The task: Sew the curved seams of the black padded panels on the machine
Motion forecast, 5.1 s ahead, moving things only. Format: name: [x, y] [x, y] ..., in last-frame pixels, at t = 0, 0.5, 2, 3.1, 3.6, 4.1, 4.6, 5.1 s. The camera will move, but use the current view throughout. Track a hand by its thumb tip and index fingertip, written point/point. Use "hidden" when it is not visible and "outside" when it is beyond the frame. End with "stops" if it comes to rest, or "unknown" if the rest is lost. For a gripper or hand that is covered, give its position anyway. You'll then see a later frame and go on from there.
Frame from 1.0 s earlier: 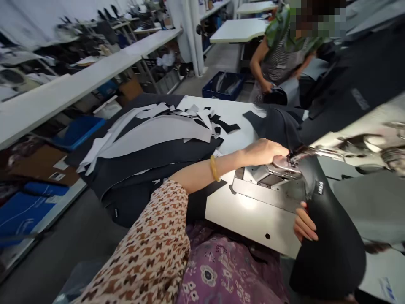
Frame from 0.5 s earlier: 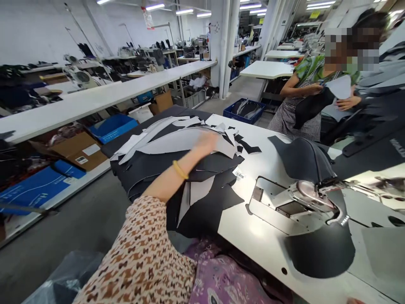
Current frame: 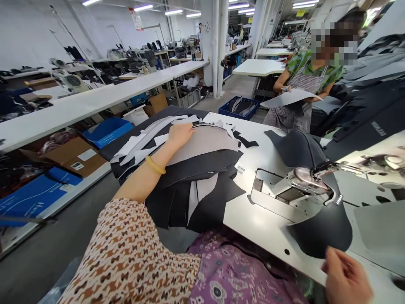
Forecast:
black padded panel with grey backing: [199, 152] [219, 205] [228, 203] [248, 212] [269, 208] [282, 220] [284, 219] [283, 217]
left hand: [193, 131]/[188, 131] [185, 177]/[182, 177] [219, 179]/[218, 167] [293, 184]/[285, 182] [291, 164]/[272, 171] [298, 193]/[299, 174] [299, 191]/[316, 184] [300, 185]/[319, 182]

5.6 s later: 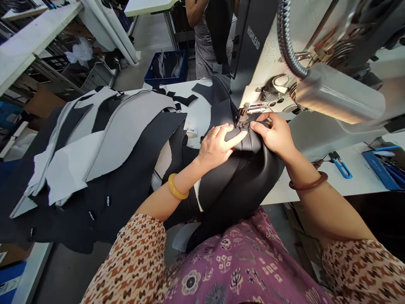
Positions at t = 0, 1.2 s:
left hand: [230, 146]/[244, 134] [215, 172]/[212, 166]
right hand: [251, 125]/[257, 124] [247, 193]/[245, 190]

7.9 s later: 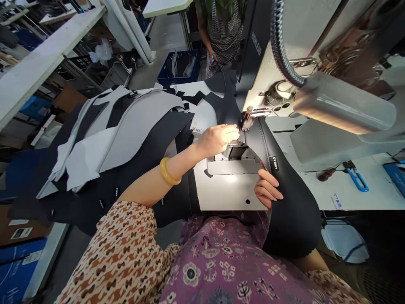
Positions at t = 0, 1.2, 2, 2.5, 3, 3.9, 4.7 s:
black padded panel with grey backing: [277, 169] [225, 93] stops
black padded panel with grey backing: [147, 135] [147, 135] [198, 181] [198, 185] [210, 195] [204, 171] [236, 181]
left hand: [227, 133]/[234, 140] [189, 137]/[198, 130] [195, 210]/[193, 195] [176, 194]/[182, 183] [187, 208]/[196, 192] [190, 156]/[185, 163] [236, 165]/[243, 147]
right hand: [273, 174]/[276, 184] [300, 190]/[301, 187] [204, 197]/[204, 189] [210, 188]/[212, 171] unknown

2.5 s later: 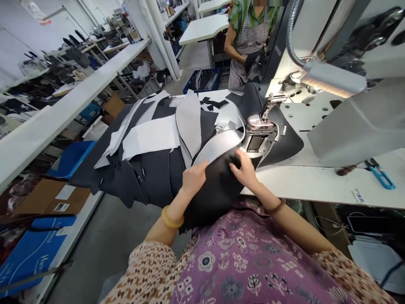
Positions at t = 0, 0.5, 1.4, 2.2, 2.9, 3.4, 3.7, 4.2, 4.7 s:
black padded panel with grey backing: [216, 173] [229, 178] [225, 156] [253, 167] [257, 163] stops
left hand: [202, 168]/[207, 161] [217, 167]/[224, 157] [228, 119]/[219, 132] [256, 145]/[263, 131] [257, 138]/[266, 126] [259, 137]/[266, 124] [260, 135]/[267, 123] [260, 134]/[266, 122] [255, 131]/[266, 123]

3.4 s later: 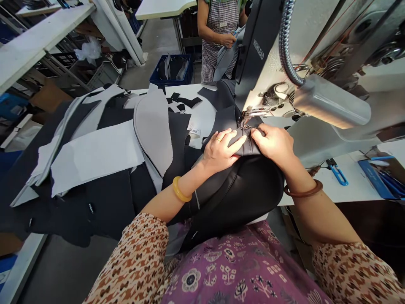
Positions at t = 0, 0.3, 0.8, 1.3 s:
left hand: [237, 152]/[244, 138] [238, 150]/[244, 136] [238, 148]/[244, 135] [233, 144]/[244, 136]
right hand: [253, 132]/[258, 140] [252, 129]/[258, 135] [251, 127]/[255, 132] [252, 126]/[255, 130]

